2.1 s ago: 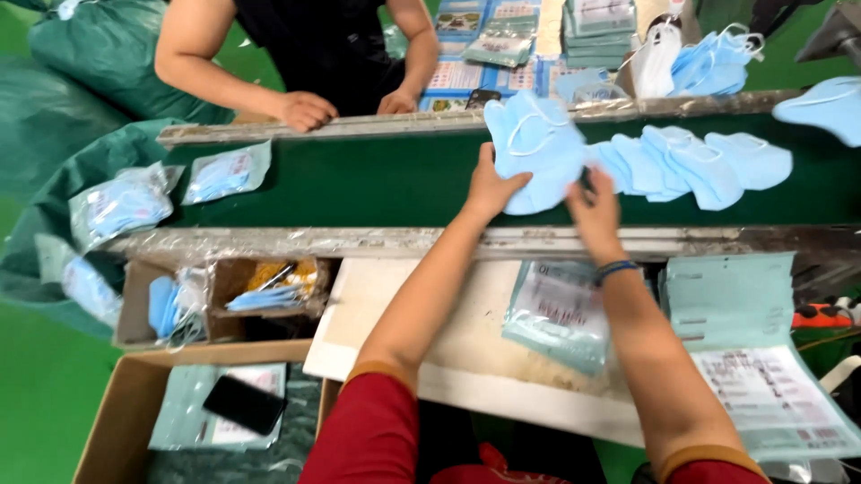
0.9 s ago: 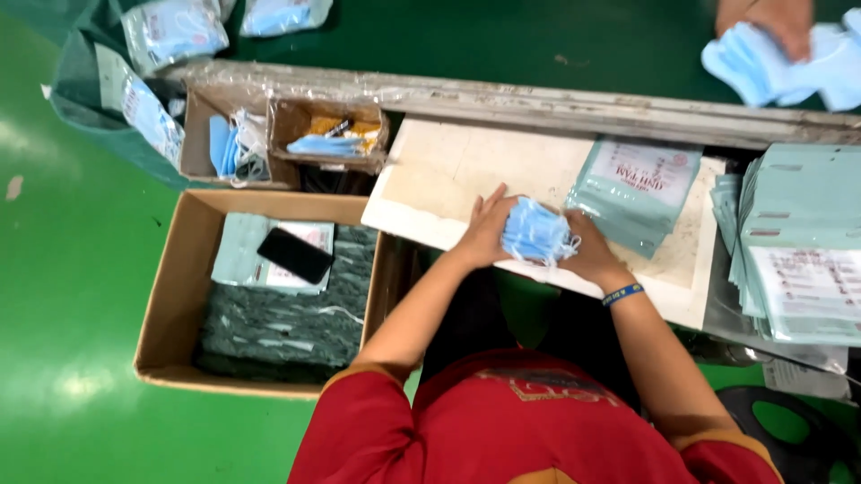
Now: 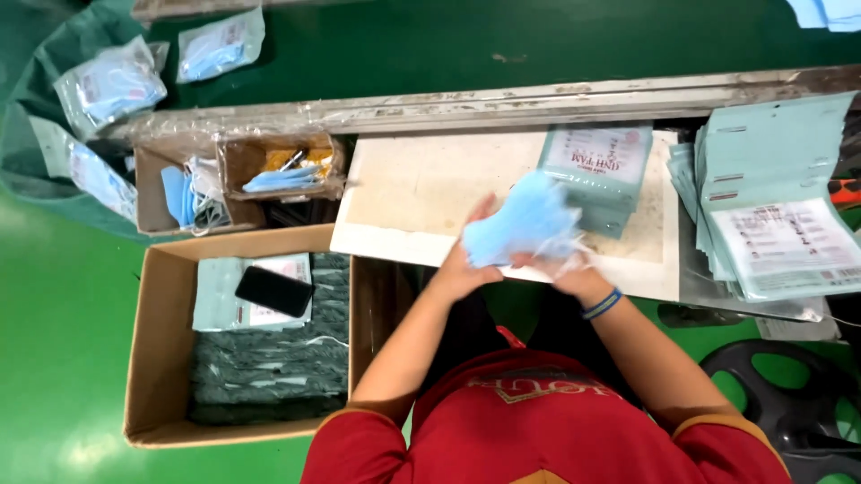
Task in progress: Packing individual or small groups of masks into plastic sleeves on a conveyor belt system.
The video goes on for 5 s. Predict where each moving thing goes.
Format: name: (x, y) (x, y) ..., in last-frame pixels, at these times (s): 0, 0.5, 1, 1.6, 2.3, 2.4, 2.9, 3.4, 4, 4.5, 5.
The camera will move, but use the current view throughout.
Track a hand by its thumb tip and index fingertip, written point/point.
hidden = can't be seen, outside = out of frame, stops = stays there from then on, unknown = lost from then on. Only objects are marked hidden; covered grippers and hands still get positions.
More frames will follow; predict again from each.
stack of blue masks: (525, 226) (530, 282) (562, 289) (542, 213) (553, 188) (555, 213) (572, 290) (572, 306) (411, 89) (309, 53) (309, 53)
printed plastic sleeve: (595, 175) (585, 183) (568, 178) (577, 221) (576, 190) (554, 215) (568, 282) (571, 296) (404, 99) (313, 51) (313, 51)
stack of blue masks: hidden hidden hidden outside outside outside outside outside outside (620, 11) (575, 6)
left hand: (504, 280)/(486, 202) (515, 282)/(533, 230) (554, 289)/(565, 255) (521, 219)/(529, 196) (537, 219)/(546, 207) (530, 216)/(542, 213) (547, 298)/(559, 280) (557, 282)/(548, 274) (384, 158)/(396, 159) (512, 140)/(500, 120) (576, 30)/(537, 16)
right hand: (520, 260)/(514, 243) (583, 229)/(578, 211) (586, 199)/(579, 187) (576, 210)/(565, 189) (529, 241)/(527, 200) (509, 282)/(512, 275) (580, 274)/(572, 260) (575, 274)/(581, 269) (634, 131)/(654, 95) (605, 59)/(637, 48) (579, 51)/(587, 51)

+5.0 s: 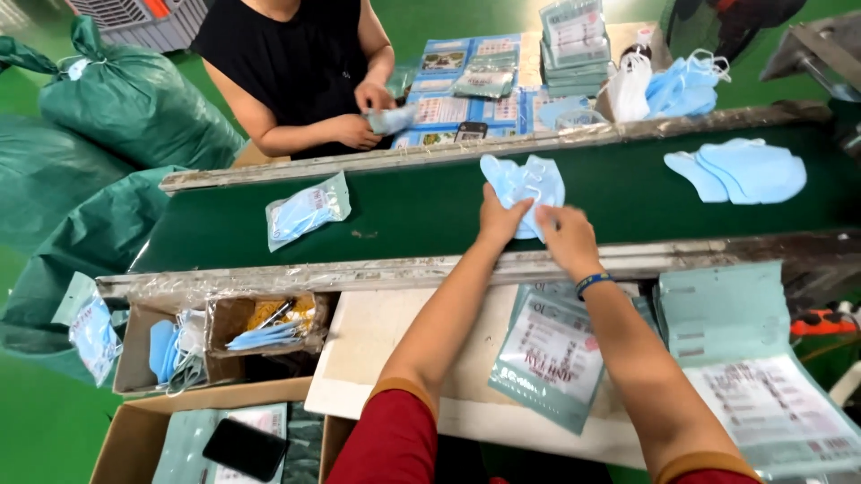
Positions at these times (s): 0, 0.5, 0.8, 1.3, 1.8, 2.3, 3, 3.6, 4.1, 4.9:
stack of blue masks: (526, 188) (466, 331) (430, 393) (434, 394) (428, 403) (432, 399) (425, 428) (513, 468) (457, 425) (495, 445)
printed plastic sleeve: (549, 356) (549, 356) (549, 356) (549, 356) (549, 356) (549, 356) (539, 345) (541, 337) (527, 392) (505, 443)
left hand: (532, 200)/(500, 187) (466, 336)/(461, 307) (447, 388)/(443, 356) (456, 397)/(442, 355) (445, 396)/(436, 353) (435, 385)/(439, 361) (443, 421)/(448, 398) (531, 456)/(545, 426) (485, 392)/(496, 371) (510, 436)/(525, 413)
right hand: (537, 213)/(545, 210) (525, 348)/(496, 289) (489, 408)/(466, 346) (462, 384)/(460, 353) (475, 401)/(466, 364) (477, 397)/(479, 364) (544, 394)/(547, 393) (544, 366)/(538, 353) (540, 369)/(527, 357) (496, 480)/(499, 470)

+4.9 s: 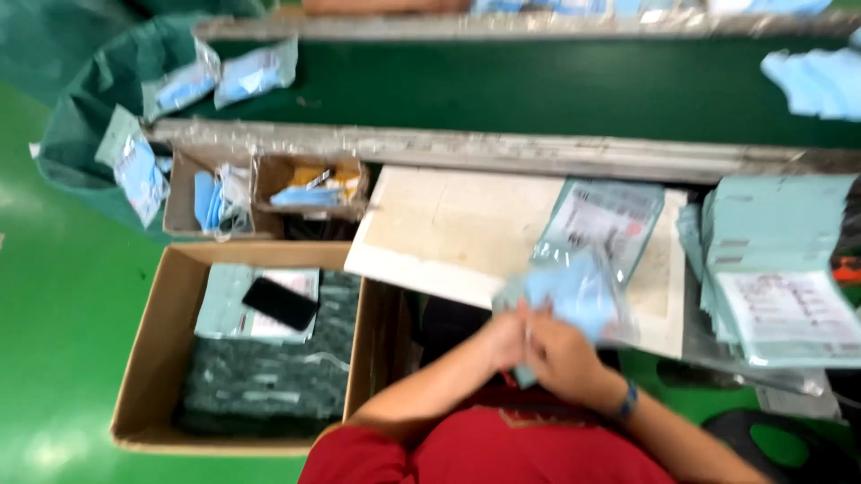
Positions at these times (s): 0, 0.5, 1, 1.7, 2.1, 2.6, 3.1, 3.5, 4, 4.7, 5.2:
stack of blue masks: (568, 296) (588, 364) (576, 361) (594, 360) (519, 160) (327, 86) stops
printed plastic sleeve: (565, 304) (595, 362) (583, 349) (597, 355) (511, 158) (333, 87) stops
stack of blue masks: (815, 81) (815, 81) (815, 81) (815, 81) (815, 81) (815, 81) (815, 81) (815, 81) (627, 59) (636, 37) (551, 202)
left hand: (543, 319)/(560, 301) (571, 357)/(581, 345) (573, 346)/(571, 334) (578, 343)/(563, 334) (459, 178)/(465, 183) (508, 247)/(489, 221) (502, 251)/(485, 226) (498, 256)/(481, 232) (510, 243)/(493, 221) (612, 73)/(583, 50) (526, 247)/(521, 191)
right hand: (529, 349)/(534, 341) (588, 352)/(579, 329) (586, 337)/(594, 334) (628, 339)/(621, 331) (704, 291)/(692, 283) (655, 267)/(672, 253) (650, 268)/(663, 255) (665, 227)/(691, 199) (616, 107)/(643, 102) (609, 94)/(620, 85) (556, 263)/(554, 215)

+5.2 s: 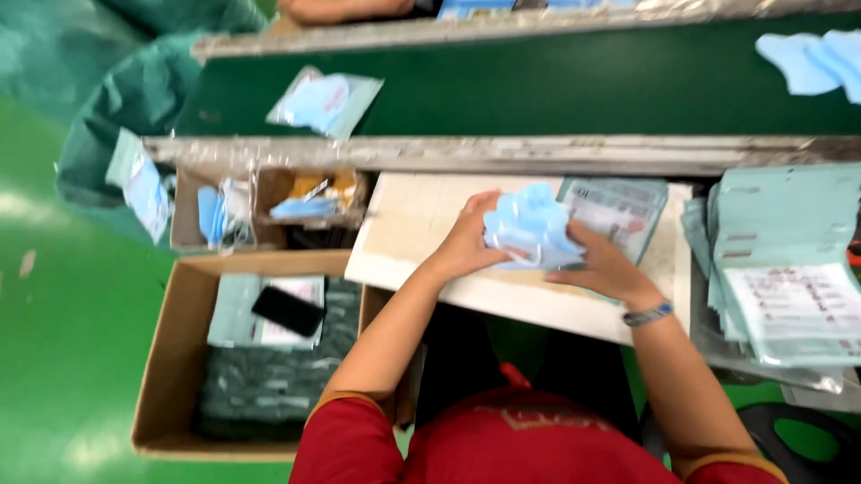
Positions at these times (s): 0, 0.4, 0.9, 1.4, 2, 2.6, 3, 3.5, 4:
stack of blue masks: (531, 227) (474, 278) (503, 288) (517, 284) (520, 323) (544, 330) (532, 305) (514, 272) (558, 338)
printed plastic sleeve: (609, 222) (609, 222) (609, 222) (609, 222) (609, 222) (590, 225) (582, 271) (584, 254) (566, 343)
left hand: (520, 260)/(514, 201) (501, 284)/(501, 242) (518, 288)/(518, 252) (525, 285)/(521, 252) (504, 336)/(514, 306) (555, 333)/(562, 295) (528, 304)/(536, 281) (524, 273)/(527, 259) (562, 346)/(579, 325)
right hand: (551, 276)/(549, 225) (517, 300)/(523, 246) (535, 279)/(545, 263) (535, 300)/(535, 266) (554, 298)/(551, 278) (581, 263)/(575, 246) (569, 263)/(560, 256) (535, 284)/(536, 247) (534, 349)/(549, 287)

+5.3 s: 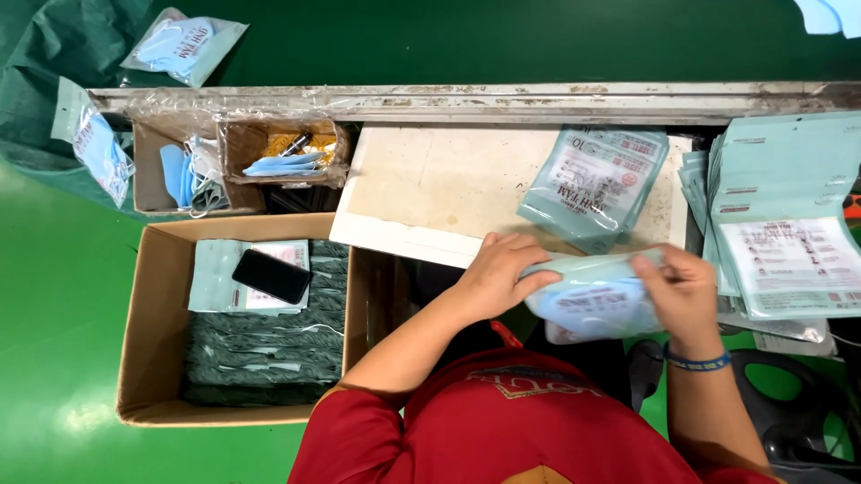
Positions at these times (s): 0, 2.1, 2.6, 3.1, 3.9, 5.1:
stack of blue masks: (596, 301) outside stops
printed plastic sleeve: (596, 293) outside stops
sealed packet of blue masks: (93, 141) (93, 141) (92, 126) outside (181, 6) (181, 6)
left hand: (551, 277)/(540, 274) (226, 110)/(192, 99) (153, 130)/(134, 135) (198, 45)/(183, 25) (437, 178)/(429, 160) (596, 11)/outside

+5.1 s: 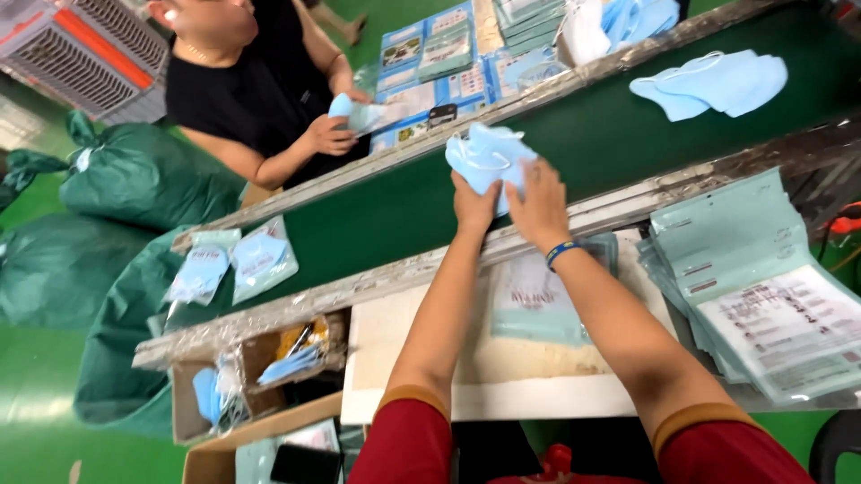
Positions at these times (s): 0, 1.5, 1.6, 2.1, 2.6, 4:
stack of blue masks: (490, 161) (508, 418) (503, 389) outside (488, 458) (437, 418)
printed plastic sleeve: (538, 298) (538, 298) (538, 298) (538, 298) (470, 339) (500, 335)
left hand: (501, 181)/(463, 167) (498, 414)/(486, 378) (492, 403)/(486, 375) (430, 452)/(427, 416) (479, 464)/(481, 430) (440, 414)/(438, 393)
right hand: (507, 187)/(520, 162) (506, 429)/(508, 386) (506, 418)/(505, 386) (489, 360)/(483, 338) (483, 399)/(483, 384) (449, 399)/(444, 374)

